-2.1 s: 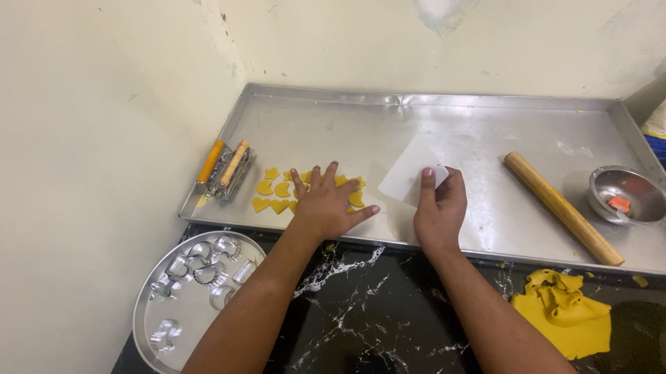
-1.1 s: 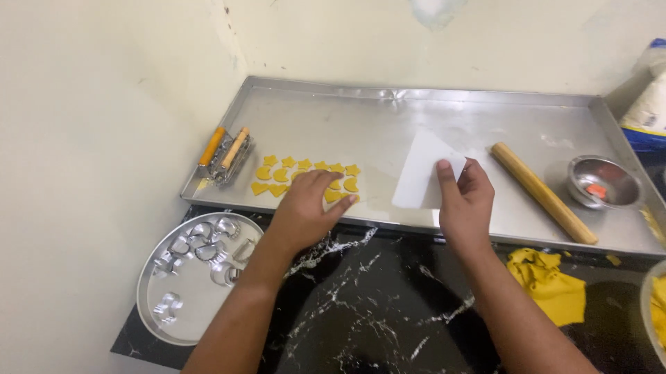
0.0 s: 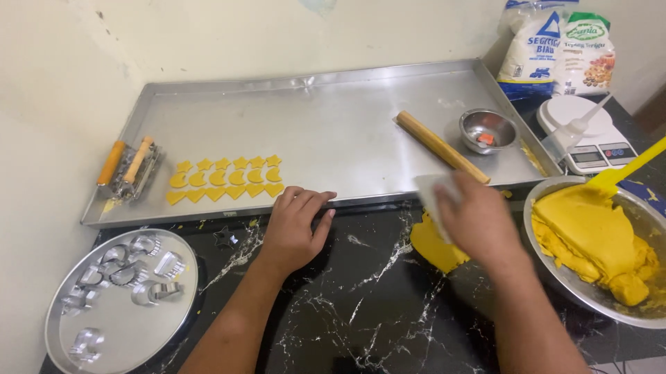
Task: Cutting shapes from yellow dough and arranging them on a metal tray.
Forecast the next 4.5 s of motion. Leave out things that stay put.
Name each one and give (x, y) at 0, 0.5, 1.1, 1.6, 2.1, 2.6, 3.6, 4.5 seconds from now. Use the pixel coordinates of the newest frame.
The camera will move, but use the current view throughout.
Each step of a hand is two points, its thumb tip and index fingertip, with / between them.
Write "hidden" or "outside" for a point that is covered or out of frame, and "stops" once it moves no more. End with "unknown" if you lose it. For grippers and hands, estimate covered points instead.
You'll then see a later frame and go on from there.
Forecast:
white plastic dough scraper: (437, 199) (470, 199) (462, 201) (429, 219) (411, 184) (419, 182) stops
small piece of yellow dough: (437, 243) (437, 243) (437, 243) (417, 246) (432, 250) (419, 241) (421, 231) (361, 223)
left hand: (331, 213)/(333, 197) (340, 224)/(340, 206) (342, 228)/(342, 210) (343, 227)/(343, 209) (343, 226)/(344, 208) (345, 228)/(344, 210) (349, 228)/(348, 215) (386, 220)/(368, 187)
right hand: (431, 193)/(447, 179) (486, 211)/(488, 202) (477, 210)/(481, 200) (437, 244)/(435, 230) (432, 190)/(419, 176) (405, 261)/(411, 221) (409, 236)/(416, 223) (405, 199)/(345, 198)

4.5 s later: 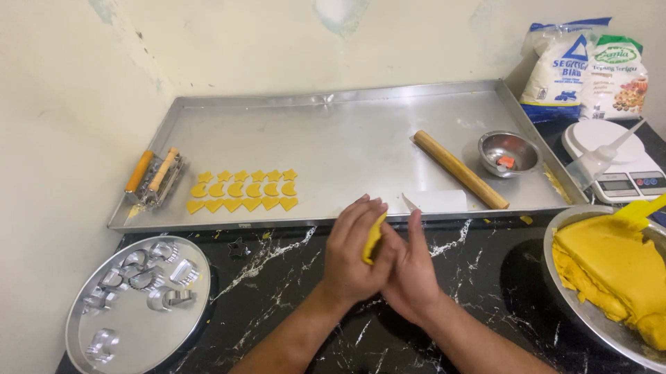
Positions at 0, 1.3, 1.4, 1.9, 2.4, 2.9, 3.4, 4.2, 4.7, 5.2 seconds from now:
small piece of yellow dough: (374, 240) (360, 246) (359, 245) (382, 231) (353, 261) (360, 267) (381, 256) (380, 261) (347, 261) (357, 258)
left hand: (398, 240)/(382, 205) (309, 219)/(353, 203) (301, 221)/(347, 200) (325, 228)/(337, 191) (376, 248)/(376, 236) (368, 244)/(370, 264) (368, 267)/(358, 214) (394, 251)/(383, 221) (325, 213)/(346, 230) (319, 228)/(342, 203)
right hand: (419, 218)/(358, 215) (343, 255)/(357, 211) (338, 267)/(360, 210) (368, 236)/(387, 198) (417, 236)/(378, 217) (378, 243)/(363, 221) (365, 235)/(346, 238) (415, 220)/(358, 221) (382, 234)/(371, 211) (345, 254)/(342, 220)

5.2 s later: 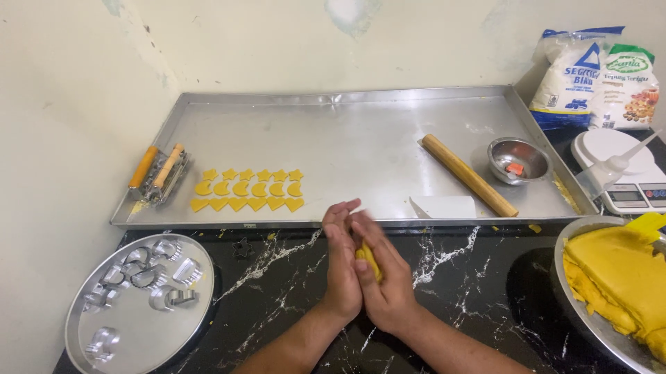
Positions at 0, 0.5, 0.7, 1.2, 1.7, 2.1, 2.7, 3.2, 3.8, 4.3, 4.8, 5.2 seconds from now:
small piece of yellow dough: (368, 262) (396, 260) (391, 259) (371, 260) (368, 266) (385, 257) (384, 253) (352, 249) (380, 255) (390, 259) (388, 261) (363, 253)
left hand: (331, 230)/(354, 205) (362, 248)/(357, 208) (400, 270)/(386, 228) (376, 236)/(381, 236) (357, 235)/(369, 238) (378, 247)/(364, 214) (404, 257)/(392, 226) (321, 210)/(341, 209) (388, 270)/(373, 222) (398, 270)/(379, 229) (411, 272)/(401, 233) (364, 231)/(366, 227)
right hand: (358, 257)/(355, 223) (417, 216)/(394, 244) (406, 215)/(389, 243) (426, 233)/(401, 206) (372, 248)/(366, 221) (392, 229)/(370, 239) (424, 220)/(371, 227) (410, 232)/(386, 210) (379, 238)/(373, 222) (394, 220)/(378, 248) (417, 220)/(372, 224) (422, 225)/(390, 212)

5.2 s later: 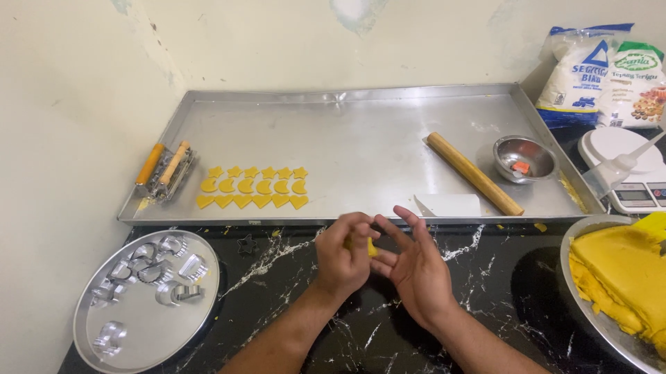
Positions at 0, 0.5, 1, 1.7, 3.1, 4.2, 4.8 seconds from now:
small piece of yellow dough: (366, 248) (374, 265) (388, 255) (397, 249) (385, 246) (396, 257) (399, 255)
left hand: (367, 226)/(370, 223) (361, 229)/(373, 234) (376, 233)/(363, 211) (412, 265)/(398, 233) (368, 225)/(377, 209) (416, 264)/(403, 208) (415, 260)/(406, 219)
right hand: (426, 220)/(394, 208) (382, 237)/(369, 219) (389, 235)/(370, 224) (416, 209)/(390, 231) (381, 235)/(377, 208) (399, 225)/(387, 245) (431, 207)/(382, 215)

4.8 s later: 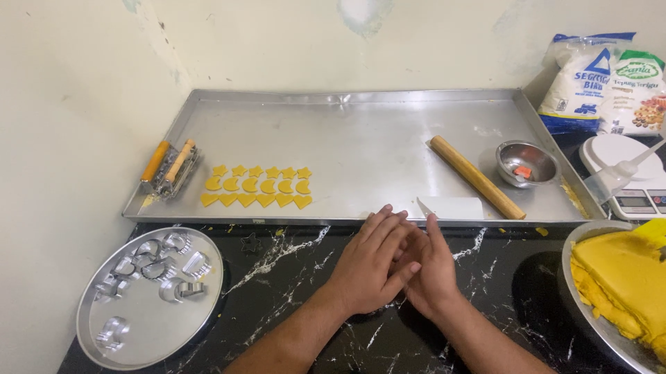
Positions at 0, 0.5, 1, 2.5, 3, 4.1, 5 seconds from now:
small piece of yellow dough: (400, 260) (364, 250) (371, 267) (372, 250) (366, 256) (372, 258) (382, 234)
left hand: (416, 265)/(407, 223) (371, 222)/(373, 231) (363, 225)/(375, 230) (399, 246)/(390, 224) (369, 225)/(373, 233) (362, 227)/(384, 227) (398, 263)/(386, 202)
right hand: (432, 213)/(383, 219) (420, 220)/(385, 213) (380, 242)/(368, 222) (439, 220)/(396, 206) (395, 236)/(380, 215) (370, 265)/(386, 209) (391, 228)/(378, 212)

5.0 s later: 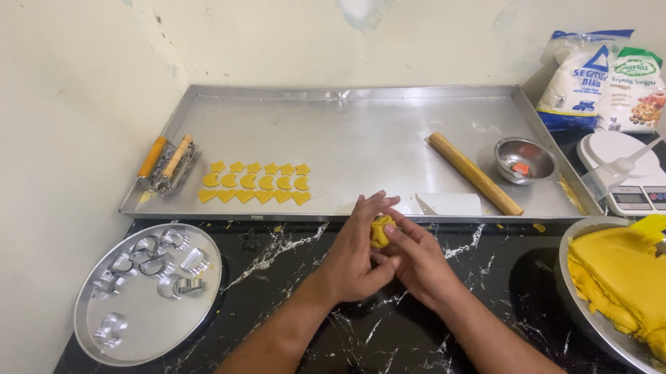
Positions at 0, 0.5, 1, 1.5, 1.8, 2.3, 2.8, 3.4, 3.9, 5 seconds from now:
small piece of yellow dough: (381, 232) (381, 238) (380, 245) (383, 245) (384, 244) (392, 250) (401, 243) (404, 243) (412, 247) (358, 258)
left hand: (396, 260)/(385, 199) (389, 249)/(384, 218) (393, 249)/(382, 231) (394, 263)/(389, 217) (396, 264)/(393, 212) (402, 260)/(404, 220) (366, 215)/(331, 172) (365, 216)/(325, 175) (373, 219)/(349, 184) (346, 233)/(368, 254)
right hand: (389, 226)/(376, 210) (378, 249)/(382, 200) (373, 255)/(387, 194) (376, 249)/(388, 194) (377, 249)/(390, 190) (391, 229)/(386, 201) (397, 222)/(390, 207) (392, 225)/(389, 216) (404, 207)/(412, 230) (369, 247)/(363, 225)

